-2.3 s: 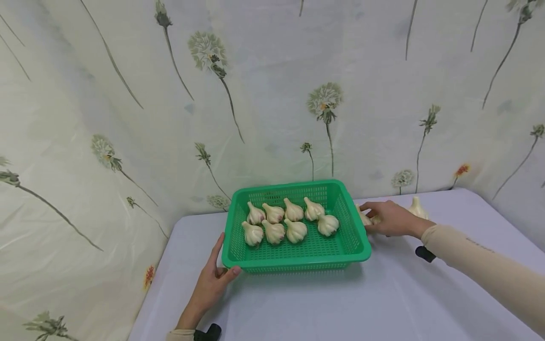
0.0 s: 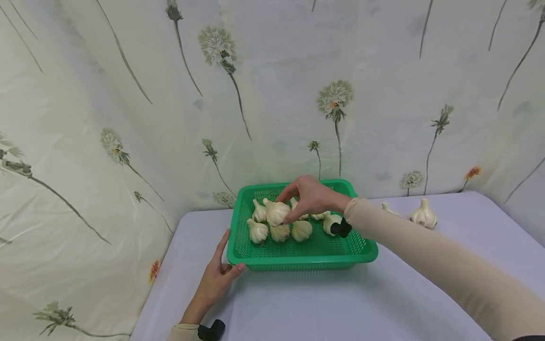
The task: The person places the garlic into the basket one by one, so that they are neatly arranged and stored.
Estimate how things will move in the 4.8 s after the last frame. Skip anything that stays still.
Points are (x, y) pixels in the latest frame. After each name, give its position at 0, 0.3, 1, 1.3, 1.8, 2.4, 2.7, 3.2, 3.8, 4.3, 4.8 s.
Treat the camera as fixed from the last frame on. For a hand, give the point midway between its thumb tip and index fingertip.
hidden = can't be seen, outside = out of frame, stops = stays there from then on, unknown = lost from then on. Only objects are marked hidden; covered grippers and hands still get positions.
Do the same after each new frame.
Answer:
white garlic bulb: (277, 213) (268, 221) (262, 245) (262, 248) (261, 249) (262, 248) (271, 246) stops
right hand: (290, 211) (282, 218) (274, 242) (274, 246) (274, 248) (274, 240) (286, 220) (339, 193) (393, 208) (391, 220) (394, 216)

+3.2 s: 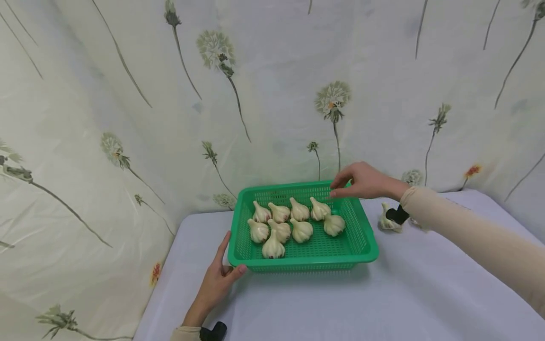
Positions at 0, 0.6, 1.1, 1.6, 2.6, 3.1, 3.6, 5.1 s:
white garlic bulb: (388, 220) (388, 220) (388, 219) (389, 215) (386, 185) (360, 181) (327, 194) (297, 240)
right hand: (339, 193) (394, 207) (392, 219) (394, 216) (392, 186) (370, 181) (339, 194) (307, 236)

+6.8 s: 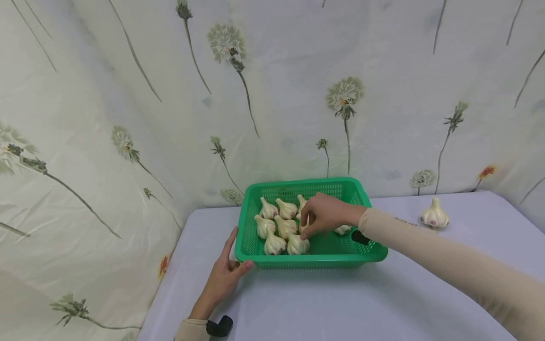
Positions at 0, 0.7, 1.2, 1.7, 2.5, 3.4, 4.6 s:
white garlic bulb: (435, 216) (435, 216) (435, 216) (434, 214) (433, 214) (408, 192) (332, 208)
right hand: (311, 231) (399, 186) (447, 205) (435, 214) (437, 214) (416, 191) (340, 202)

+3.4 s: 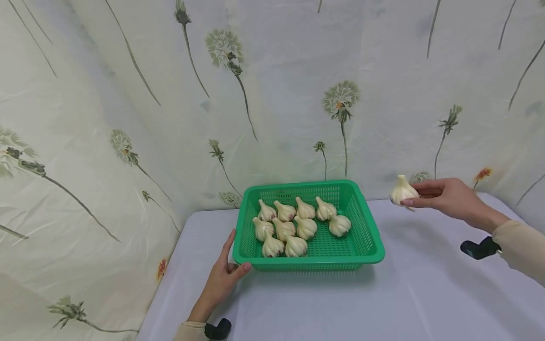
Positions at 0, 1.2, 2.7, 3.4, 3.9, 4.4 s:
white garlic bulb: (404, 193) (328, 209) (325, 245) (323, 246) stops
right hand: (413, 193) (337, 204) (334, 242) (332, 244) (332, 246) (333, 248)

